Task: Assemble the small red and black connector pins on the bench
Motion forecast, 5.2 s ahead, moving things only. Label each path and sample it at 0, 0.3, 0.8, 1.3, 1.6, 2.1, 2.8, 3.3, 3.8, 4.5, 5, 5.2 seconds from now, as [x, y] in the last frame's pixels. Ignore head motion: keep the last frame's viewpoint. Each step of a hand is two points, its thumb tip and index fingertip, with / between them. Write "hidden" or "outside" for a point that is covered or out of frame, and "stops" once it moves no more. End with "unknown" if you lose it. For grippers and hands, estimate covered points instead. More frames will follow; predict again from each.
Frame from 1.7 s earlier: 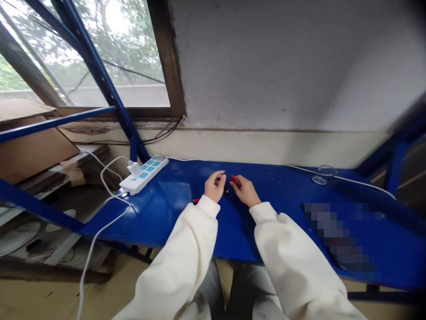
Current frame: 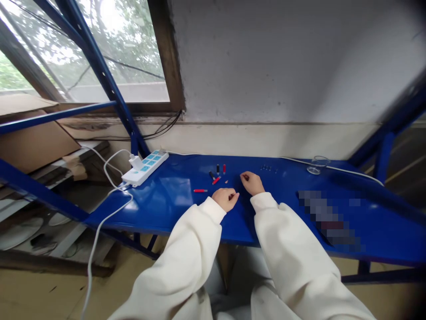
red connector pin: [224, 169] [224, 169] [224, 169] [224, 169] [225, 168] [235, 172] [232, 173] [233, 174] [229, 173] [229, 176] [239, 166] [244, 162]
left hand: [238, 195]/[234, 202] [238, 194]/[234, 202] [241, 192]/[237, 199] [243, 191]/[236, 200] [241, 189]/[235, 198] [231, 176]/[228, 166] [227, 174]/[229, 171] [229, 175]/[229, 173] [225, 171]/[224, 173] [230, 175]/[229, 176] [233, 181]/[234, 180] [236, 186]/[238, 188]
right hand: [242, 177]/[240, 177] [242, 178]/[239, 178] [241, 178]/[238, 179] [228, 175]/[228, 173] [223, 175]/[225, 174] [236, 174]/[235, 173] [241, 173]/[236, 169] [240, 168]/[241, 181] [244, 166]/[240, 174] [229, 182]/[232, 183] [237, 168]/[240, 169] [241, 165]/[244, 166]

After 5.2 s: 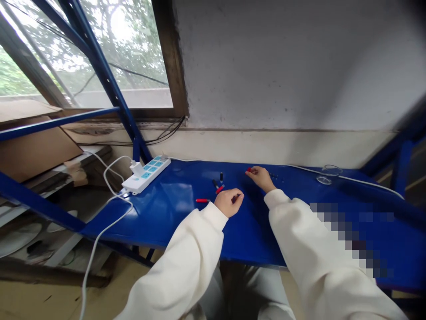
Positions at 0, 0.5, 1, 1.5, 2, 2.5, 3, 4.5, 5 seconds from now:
red connector pin: [202, 201] [202, 201] [202, 201] [202, 201] [202, 201] [205, 200] [218, 183] [223, 179] [227, 183]
left hand: [242, 197]/[244, 199] [245, 200]/[245, 204] [245, 200]/[244, 203] [244, 200]/[244, 204] [245, 200]/[245, 203] [211, 195]/[210, 190] [219, 185]/[221, 184] [218, 171]/[218, 178] [229, 178]/[226, 181]
right hand: [246, 173]/[250, 174] [247, 173]/[249, 174] [248, 175]/[249, 174] [248, 176]/[249, 175] [252, 177]/[253, 177] [238, 183]/[234, 182] [240, 179]/[237, 184] [233, 186]/[231, 184] [231, 185]/[232, 185]

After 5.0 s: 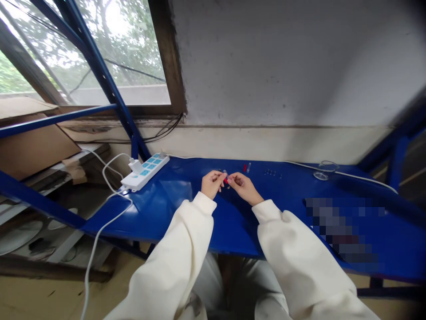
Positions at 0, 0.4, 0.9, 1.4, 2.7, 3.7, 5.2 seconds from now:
red connector pin: [225, 180] [225, 182] [245, 173] stops
red connector pin: hidden hidden hidden hidden [219, 184] [230, 179] [228, 182]
left hand: [226, 174]/[224, 177] [226, 174]/[226, 180] [231, 183]/[231, 187] [233, 186]/[232, 191] [220, 186]/[215, 186] [225, 178]/[226, 179] [228, 179]/[226, 183]
right hand: [229, 181]/[229, 181] [226, 187]/[228, 188] [243, 177]/[245, 178] [245, 174]/[246, 176] [246, 178]/[250, 180] [236, 175]/[236, 184] [226, 188]/[229, 189]

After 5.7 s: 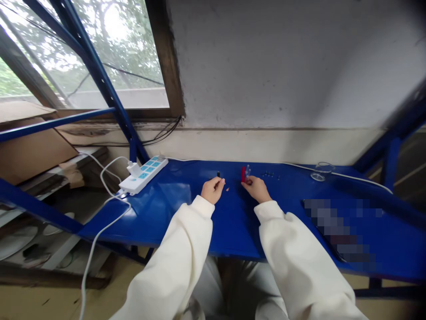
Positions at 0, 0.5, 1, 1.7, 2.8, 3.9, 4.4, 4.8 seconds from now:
left hand: [224, 181]/[225, 186] [226, 183]/[225, 189] [226, 183]/[225, 189] [212, 181]/[209, 175] [223, 181]/[218, 172] [223, 180]/[224, 180] [224, 181]/[225, 181] [220, 178]/[221, 187]
right hand: [242, 183]/[244, 185] [244, 181]/[246, 183] [243, 180]/[245, 182] [247, 181]/[249, 183] [232, 180]/[232, 186] stops

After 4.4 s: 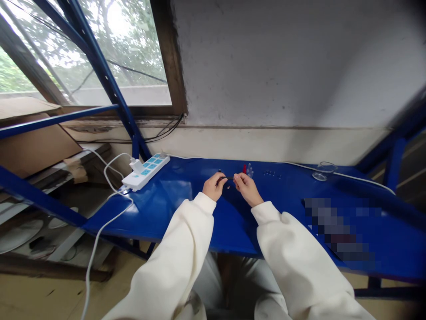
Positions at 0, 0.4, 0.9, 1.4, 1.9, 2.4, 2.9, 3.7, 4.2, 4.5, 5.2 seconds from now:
black connector pin: [226, 179] [224, 179] [222, 178] [222, 178] [219, 177] [241, 183] [244, 179] stops
left hand: [225, 179]/[226, 179] [221, 176]/[222, 184] [220, 171]/[217, 185] [220, 172]/[218, 184] [225, 175]/[225, 173] [245, 186]/[243, 184] [245, 182]/[242, 183] [224, 175]/[209, 164] [225, 176]/[216, 168] [226, 173]/[222, 173] [229, 173]/[226, 172]
right hand: [236, 175]/[236, 183] [234, 176]/[234, 183] [232, 177]/[233, 182] [229, 183]/[227, 180] [231, 184]/[229, 183] [252, 184]/[252, 183] [250, 184]/[252, 184] [245, 185]/[250, 190] [237, 185]/[243, 193] [235, 184]/[239, 191] [236, 179]/[234, 183]

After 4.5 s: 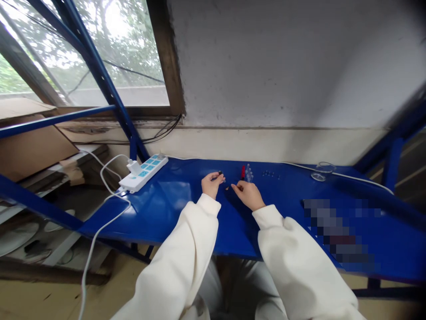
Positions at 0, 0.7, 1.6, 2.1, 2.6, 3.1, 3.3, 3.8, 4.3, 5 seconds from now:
black connector pin: [217, 176] [224, 176] [228, 176] [240, 184] [241, 186] [243, 187] [240, 186] [215, 172] stops
left hand: [224, 174]/[220, 174] [227, 174]/[225, 173] [230, 175]/[228, 175] [245, 185]/[243, 184] [243, 189]/[242, 189] [244, 188]/[246, 182] [240, 186]/[243, 183] [214, 174]/[213, 173] stops
right hand: [233, 185]/[237, 192] [235, 180]/[233, 185] [235, 182]/[234, 179] [253, 188]/[254, 188] [251, 190]/[252, 189] [250, 190]/[253, 190] [252, 189]/[254, 191] [239, 170]/[239, 172] [224, 183]/[226, 185] [223, 185]/[225, 187]

